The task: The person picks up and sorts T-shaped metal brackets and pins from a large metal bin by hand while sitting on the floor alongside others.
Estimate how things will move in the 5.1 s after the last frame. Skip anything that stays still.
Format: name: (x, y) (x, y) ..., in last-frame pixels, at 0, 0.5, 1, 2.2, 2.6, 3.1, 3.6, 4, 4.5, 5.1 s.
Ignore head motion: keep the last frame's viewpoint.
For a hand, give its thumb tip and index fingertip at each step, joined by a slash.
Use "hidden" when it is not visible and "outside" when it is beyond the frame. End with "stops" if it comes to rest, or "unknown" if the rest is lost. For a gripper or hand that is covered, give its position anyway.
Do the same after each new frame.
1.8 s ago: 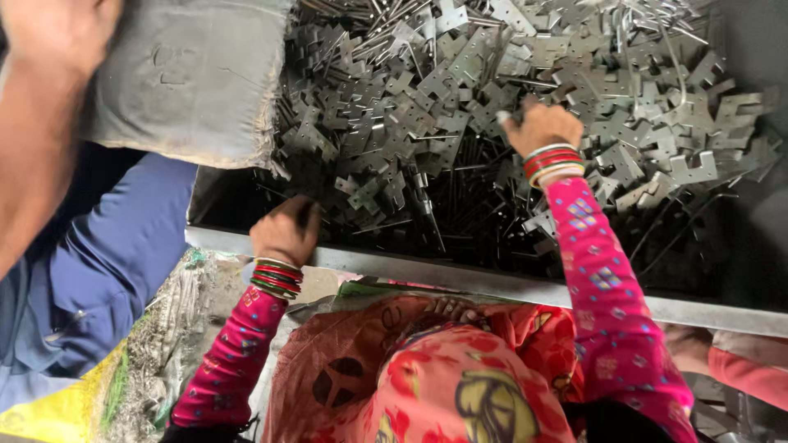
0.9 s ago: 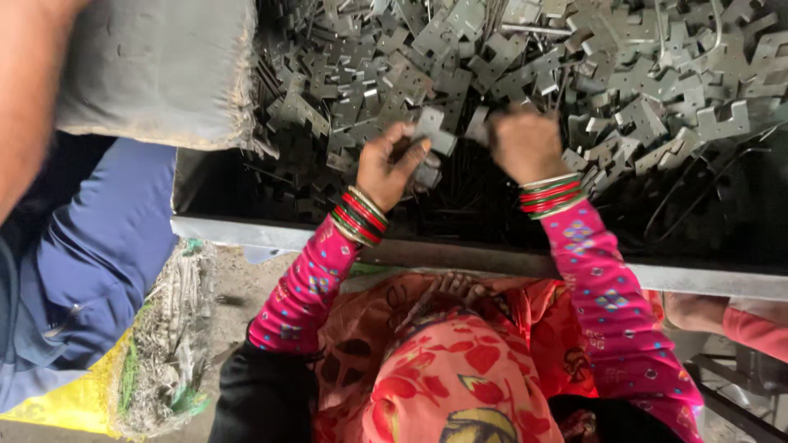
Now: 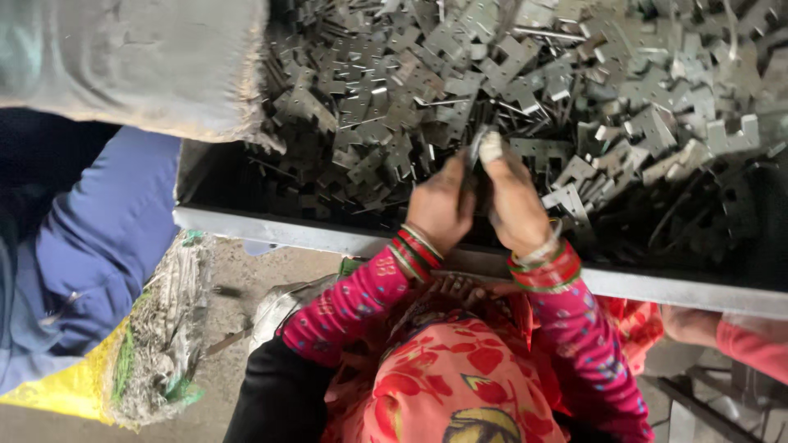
notched steel hinge plate: (473, 154) (261, 82) (115, 32) (115, 32) (115, 32) hidden hidden hidden hidden hidden
notched steel hinge plate: (481, 148) (274, 85) (128, 41) stops
notched steel hinge plate: hidden hidden (553, 110) (659, 119) (509, 164) (384, 127) (234, 82) (89, 39) stops
notched steel hinge plate: hidden hidden hidden (390, 161) (454, 171) (338, 130) (203, 82) (78, 38) stops
notched steel hinge plate: hidden hidden hidden hidden hidden hidden hidden (422, 130) (410, 105) (383, 122)
notched steel hinge plate: hidden hidden hidden hidden hidden hidden (591, 159) (641, 178) (462, 214) (585, 194)
right hand: (492, 142)/(474, 131) (520, 158)/(516, 127) (560, 114)/(574, 108) (597, 126)/(600, 119) (508, 160)/(493, 151) (543, 165)/(573, 154) (592, 172)/(587, 153) (652, 187)/(650, 161) (477, 228)/(482, 216) (604, 160)/(582, 168)

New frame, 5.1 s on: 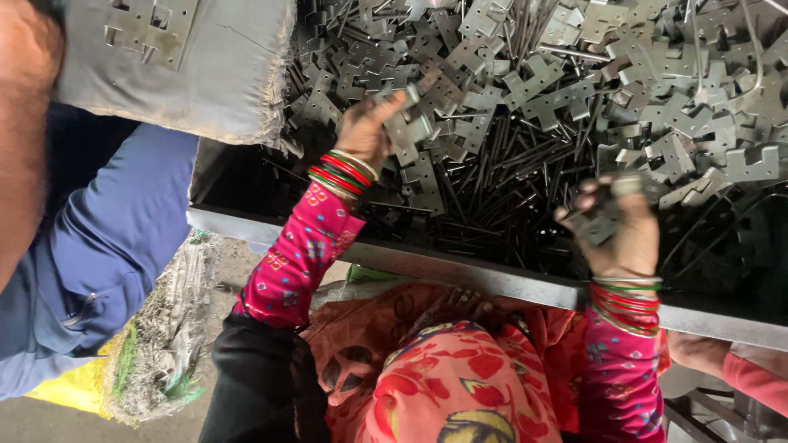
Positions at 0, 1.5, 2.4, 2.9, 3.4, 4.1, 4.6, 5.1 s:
notched steel hinge plate: (409, 123) (460, 172) (463, 171) (405, 74) (202, 12) (202, 12) (202, 12) hidden
notched steel hinge plate: (609, 212) (473, 169) (474, 172) (415, 73) (214, 16) (214, 16) (214, 16) hidden
notched steel hinge plate: hidden hidden (660, 223) (549, 241) (543, 241) (659, 228) (557, 211) (485, 165)
left hand: (401, 96)/(398, 92) (452, 181)/(450, 152) (451, 184)/(452, 158) (379, 112)/(383, 78) unknown
right hand: (631, 179)/(607, 185) (577, 229)/(586, 221) (730, 202)/(707, 194) (540, 245)/(557, 235) (548, 247)/(551, 229) (677, 207)/(662, 200) (549, 205)/(535, 186) (615, 165)/(645, 155)

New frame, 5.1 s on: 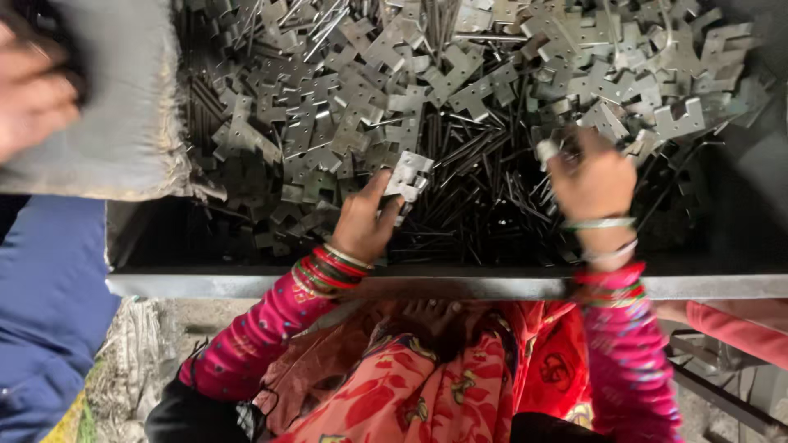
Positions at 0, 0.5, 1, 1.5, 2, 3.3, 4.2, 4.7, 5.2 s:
notched steel hinge plate: (414, 175) (351, 145) (182, 119) (31, 95) (31, 95) hidden hidden hidden hidden
notched steel hinge plate: (403, 178) (334, 148) (145, 123) outside outside hidden hidden hidden hidden
notched steel hinge plate: hidden hidden hidden (356, 104) (365, 120) (400, 141) (411, 152) stops
notched steel hinge plate: hidden hidden hidden hidden hidden hidden (477, 214) (470, 220) (571, 194)
notched steel hinge plate: hidden (570, 141) (561, 145) (600, 157) (407, 230) hidden (475, 167) stops
left hand: (399, 197)/(392, 174) (337, 182)/(336, 152) (81, 79)/(75, 83) (368, 143)/(350, 130) (378, 127)/(360, 119) (391, 151)/(389, 128) (403, 157)/(399, 138) stops
right hand: (542, 148)/(569, 132) (586, 150)/(592, 132) (597, 149)/(603, 127) (597, 157)/(584, 147) (418, 242)/(421, 226) (473, 191)/(492, 164) (532, 171)/(543, 166) (483, 206)/(497, 183) (660, 155)/(592, 142)

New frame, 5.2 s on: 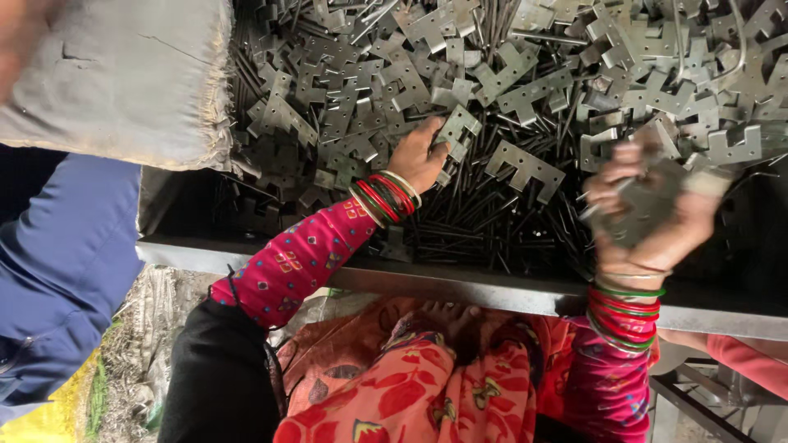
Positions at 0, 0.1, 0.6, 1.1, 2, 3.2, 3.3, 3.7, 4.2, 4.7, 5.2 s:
notched steel hinge plate: (457, 135) (457, 135) (453, 124) (338, 99) (78, 41) hidden hidden hidden hidden hidden hidden
notched steel hinge plate: (640, 207) (566, 215) (455, 236) (463, 243) (527, 211) (556, 192) (558, 192) (562, 194) (486, 170) (472, 170) (621, 144)
thin steel pin: hidden hidden hidden hidden (473, 210) (529, 205) (531, 206) (528, 212) hidden hidden hidden
notched steel hinge plate: hidden hidden hidden hidden hidden (390, 46) (392, 46) (395, 47) (469, 165) (440, 143) (414, 116)
left hand: (445, 143)/(444, 119) (445, 144)/(443, 120) (439, 134)/(439, 106) (66, 21)/(68, 26) (405, 118)/(410, 98) (417, 114)/(405, 71) (412, 107)/(397, 81) (367, 29)/outside (466, 200)/(472, 158) (435, 161)/(438, 132) (399, 123)/(404, 107)
right hand: (746, 175)/(669, 152) (607, 168)/(556, 168) (483, 240)/(467, 223) (488, 245)/(471, 228) (497, 218)/(503, 201) (542, 189)/(528, 174) (543, 188)/(529, 175) (540, 190)/(528, 172) (485, 184)/(496, 146) (472, 193)/(464, 164) (578, 167)/(601, 132)

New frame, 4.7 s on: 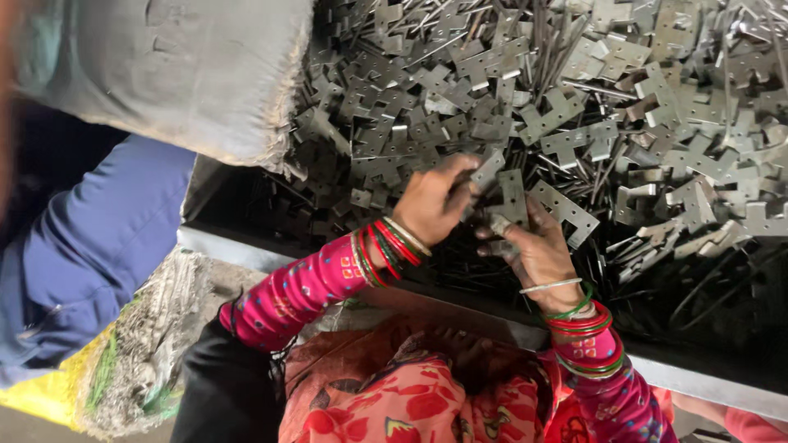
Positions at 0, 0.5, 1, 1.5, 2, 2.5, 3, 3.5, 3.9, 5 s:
notched steel hinge plate: (510, 201) (674, 195) (505, 209) (496, 163) (347, 94) (199, 26) (199, 26) (199, 26) (199, 26) hidden
notched steel hinge plate: (564, 210) (564, 210) (564, 210) (548, 203) (535, 197) (688, 202) (479, 246) (642, 217) (543, 176) hidden
notched steel hinge plate: (485, 172) (457, 144) (447, 139) (487, 161) (334, 94) (183, 27) (183, 27) (183, 27) (183, 27) hidden
notched steel hinge plate: hidden hidden hidden hidden hidden hidden (491, 104) (480, 110) (532, 177) hidden
left hand: (471, 187)/(477, 162) (439, 148)/(445, 134) (436, 141)/(445, 128) (481, 214)/(478, 162) (177, 38)/(170, 5) (480, 148)/(472, 135) (494, 172)/(496, 121) (468, 106)/(483, 85) (503, 205)/(511, 162) (519, 153)/(519, 134)
right hand: (502, 223)/(496, 195) (614, 211)/(639, 181) (511, 228)/(508, 212) (504, 209)/(504, 182) (543, 222)/(557, 183) (651, 204)/(667, 182) (493, 256)/(490, 244) (636, 207)/(599, 200) (528, 190)/(512, 180) (703, 245)/(680, 243)

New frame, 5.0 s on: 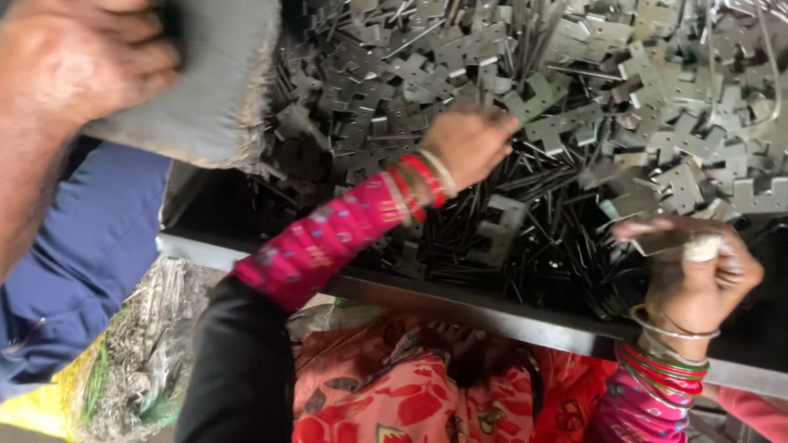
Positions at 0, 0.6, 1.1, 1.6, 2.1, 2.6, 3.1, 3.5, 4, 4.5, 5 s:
notched steel hinge plate: (564, 127) (580, 121) (579, 125) (580, 116) (506, 157) (346, 54) (104, 35) (104, 35) (104, 35) (104, 35) hidden
notched steel hinge plate: hidden (550, 198) (577, 191) (681, 211) (514, 153) (356, 48) (128, 49) (128, 49) (128, 49) (128, 49) hidden
notched steel hinge plate: hidden hidden hidden hidden hidden (487, 226) (574, 229) (660, 213) (497, 204) (642, 172) (525, 171)
notched steel hinge plate: hidden hidden hidden hidden hidden (440, 175) (440, 175) (460, 157) (473, 168) (447, 87) (513, 169)
left hand: (506, 147)/(505, 128) (529, 153)/(554, 119) (562, 130)/(561, 114) (569, 99)/(586, 91) (482, 205)/(492, 168) (307, 124)/(309, 79) (230, 79)/(205, 53) (451, 202)/(445, 163) (467, 178)/(458, 163) (391, 57)/(441, 79) (502, 217)/(509, 163)
right hand: (691, 234)/(669, 232) (544, 208)/(562, 200) (555, 195)/(575, 187) (710, 185)/(679, 181) (513, 201)/(533, 165) (483, 236)/(498, 215) (615, 217)/(633, 201) (690, 189)/(667, 189) (516, 221)/(508, 198) (610, 160)/(615, 157) (519, 175)/(512, 165)

